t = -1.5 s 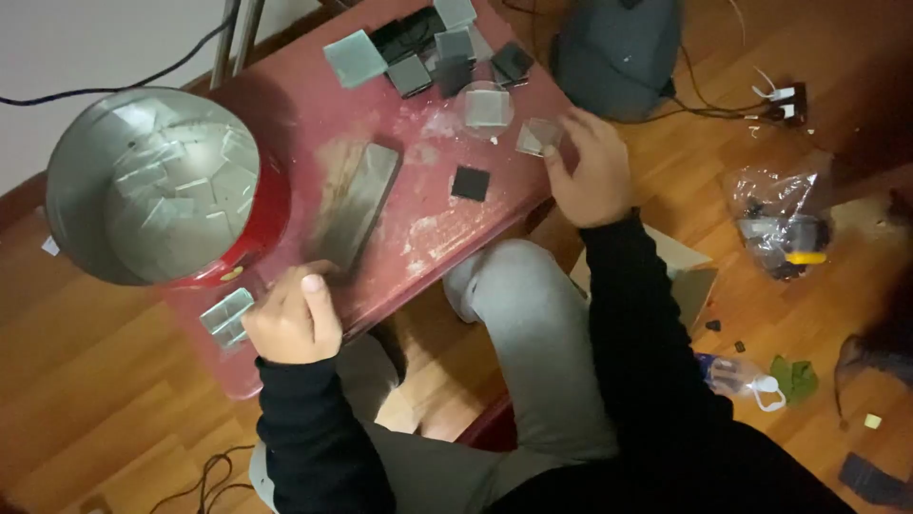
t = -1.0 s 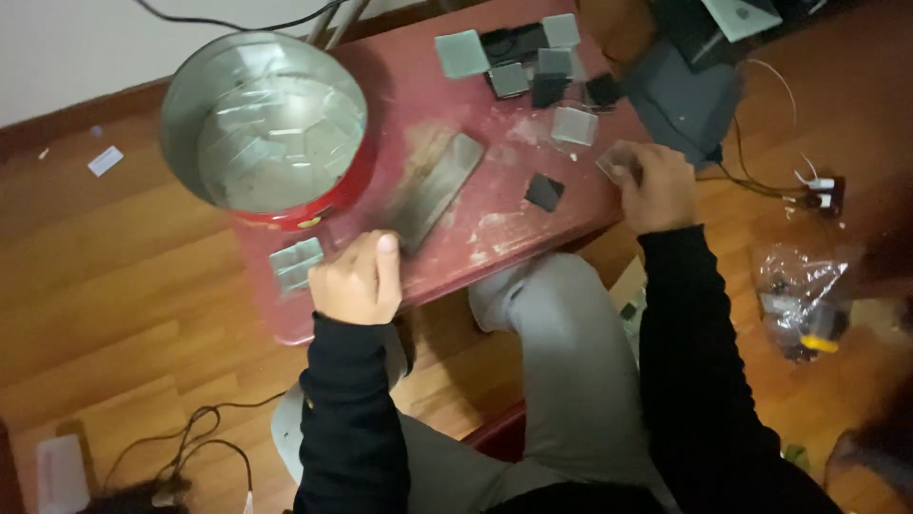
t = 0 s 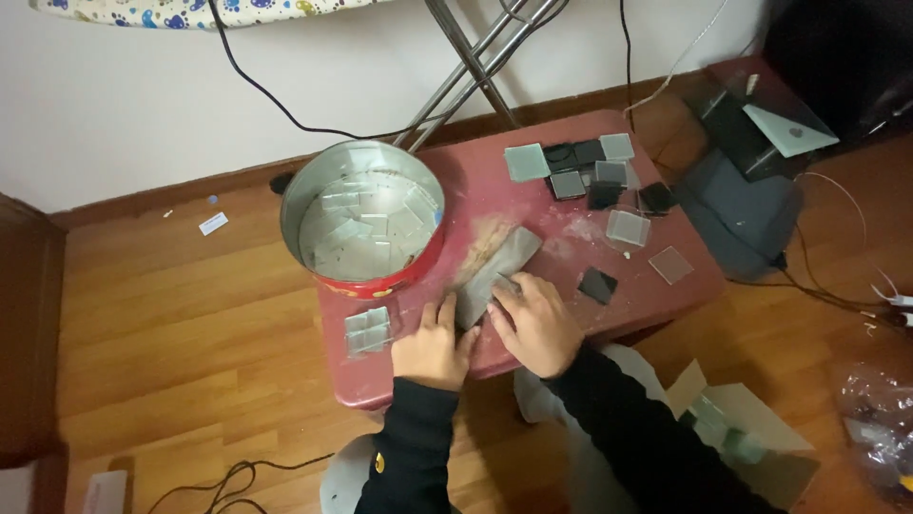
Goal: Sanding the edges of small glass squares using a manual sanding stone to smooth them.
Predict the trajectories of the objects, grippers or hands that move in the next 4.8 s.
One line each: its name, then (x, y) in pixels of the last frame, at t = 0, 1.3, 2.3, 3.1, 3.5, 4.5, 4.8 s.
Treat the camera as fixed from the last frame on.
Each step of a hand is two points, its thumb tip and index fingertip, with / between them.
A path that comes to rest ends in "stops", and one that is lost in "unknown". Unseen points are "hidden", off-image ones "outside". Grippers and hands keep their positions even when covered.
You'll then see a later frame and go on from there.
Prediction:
small clear glass square: (504, 290) (508, 284) (509, 288) (511, 281) (524, 285) (495, 279) (503, 272)
right hand: (486, 306)/(490, 290) (490, 297)/(492, 284) (490, 308)/(492, 297) (500, 304)/(501, 287) (526, 298)/(508, 278) (489, 295)/(477, 282) (494, 288)/(486, 273)

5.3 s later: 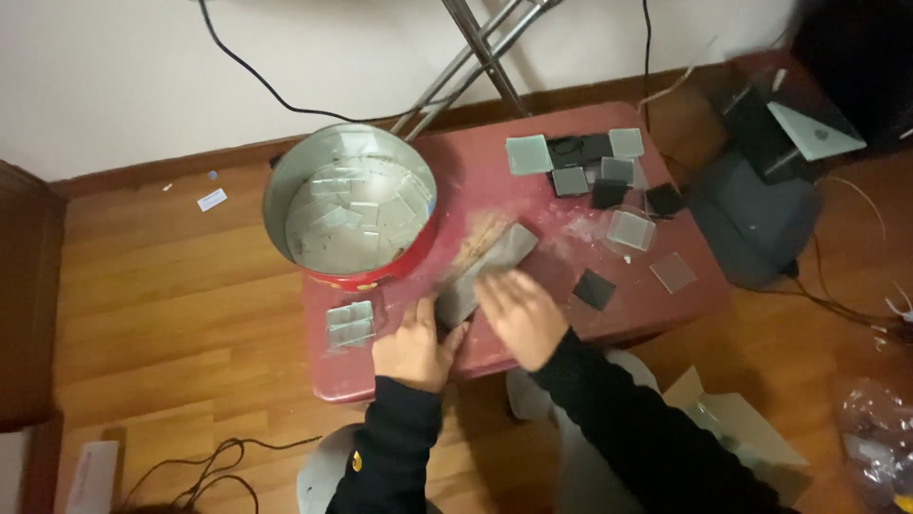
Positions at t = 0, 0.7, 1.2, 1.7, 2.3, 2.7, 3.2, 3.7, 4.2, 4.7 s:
right hand: (484, 296)/(472, 282) (488, 301)/(479, 288) (505, 279)/(496, 267) (494, 284)/(481, 273) (499, 278)/(486, 268) (486, 294)/(473, 284) (494, 289)/(482, 277) (505, 280)/(491, 265) (500, 282)/(483, 268) (493, 286)/(479, 278)

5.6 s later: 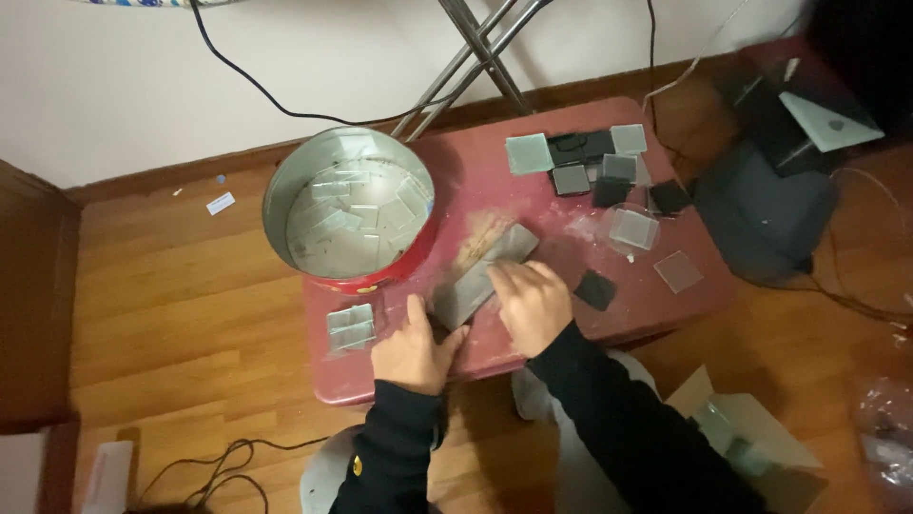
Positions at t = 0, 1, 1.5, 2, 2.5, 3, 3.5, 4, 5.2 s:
small clear glass square: (498, 268) (493, 272) (485, 284) (488, 278) (499, 268) (503, 261) (488, 279) stops
right hand: (499, 285)/(486, 263) (493, 286)/(481, 275) (485, 295)/(467, 283) (489, 288)/(471, 277) (497, 280)/(484, 266) (507, 274)/(491, 256) (489, 289)/(471, 275) stops

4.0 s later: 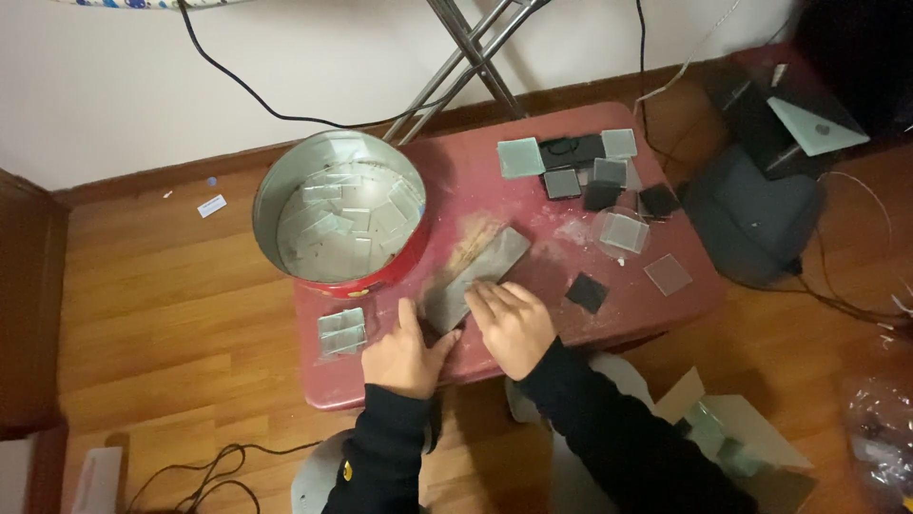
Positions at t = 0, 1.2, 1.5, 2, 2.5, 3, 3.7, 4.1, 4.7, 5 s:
right hand: (476, 297)/(461, 290) (483, 299)/(464, 286) (487, 292)/(469, 281) (480, 302)/(460, 290) (487, 297)/(469, 284) (493, 283)/(475, 271) (482, 296)/(459, 286) (491, 290)/(473, 276) (484, 293)/(465, 282) (477, 297)/(458, 289)

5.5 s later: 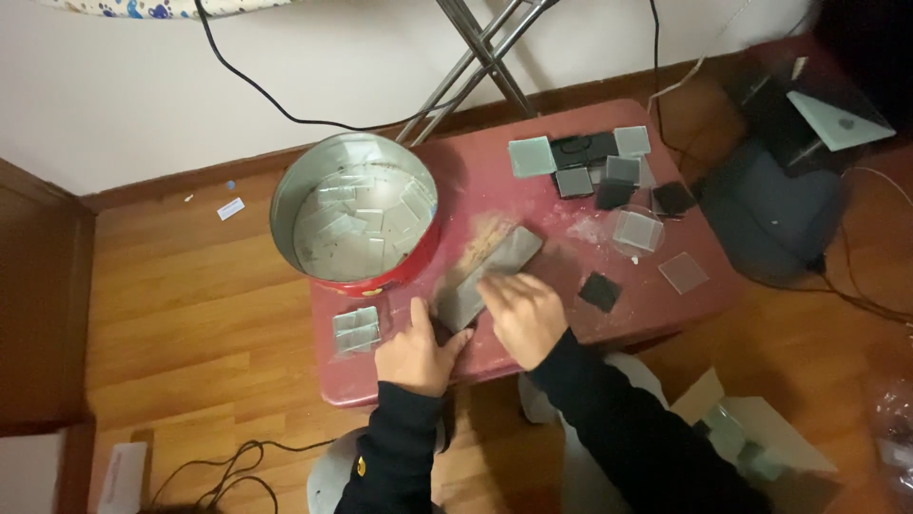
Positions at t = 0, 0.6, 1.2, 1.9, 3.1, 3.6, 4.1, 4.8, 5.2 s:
small clear glass square: (489, 283) (489, 280) (491, 276) (494, 273) (500, 268) (508, 235) (514, 238) (515, 247) (542, 245)
left hand: (464, 339)/(427, 323) (464, 338)/(425, 322) (465, 339)/(423, 322) (464, 340)/(428, 323) (469, 339)/(429, 320) (467, 342)/(423, 322) (463, 343)/(424, 327) (476, 310)/(447, 299) (461, 311)/(450, 312)
right hand: (491, 291)/(472, 280) (492, 289)/(471, 279) (492, 289)/(476, 277) (500, 280)/(481, 270) (511, 275)/(493, 262) (508, 232)/(514, 226) (502, 247)/(510, 229) (502, 261)/(514, 226) (541, 246)/(535, 232)

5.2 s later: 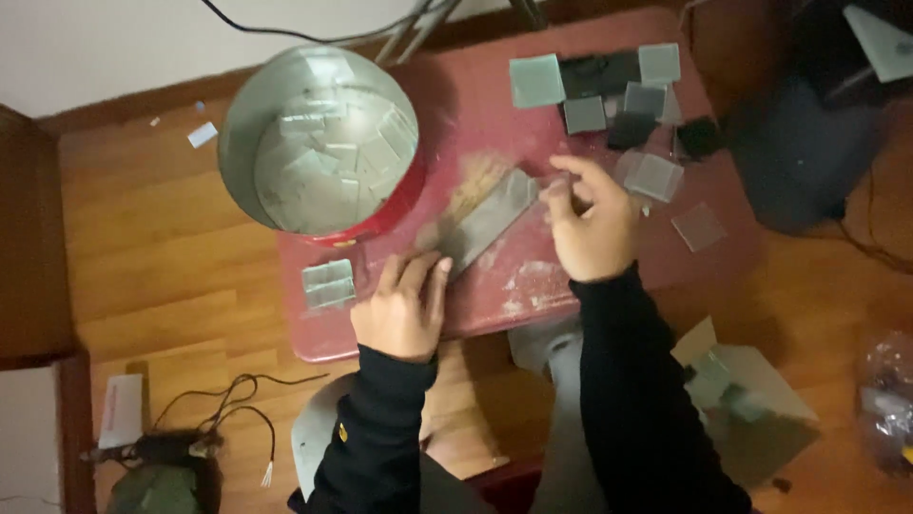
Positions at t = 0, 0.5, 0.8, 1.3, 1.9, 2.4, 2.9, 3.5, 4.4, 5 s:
small clear glass square: (551, 188) (543, 171) (526, 178) (517, 197) (524, 190) (500, 202) (461, 237) (470, 229) (494, 204) (466, 226)
left hand: (449, 263)/(438, 263) (474, 281)/(455, 250) (473, 281)/(448, 246) (465, 278)/(418, 240) (457, 294)/(428, 252) (453, 293)/(424, 253) (453, 287)/(421, 254) (460, 285)/(412, 263) stops
right hand: (550, 189)/(543, 171) (553, 182)/(553, 161) (535, 210)/(534, 166) (522, 204)/(525, 197) (530, 198)/(524, 192) (503, 220)/(488, 216) (474, 239)/(452, 236) (477, 234)/(456, 231) (511, 211)/(486, 199) (474, 239)/(453, 224)

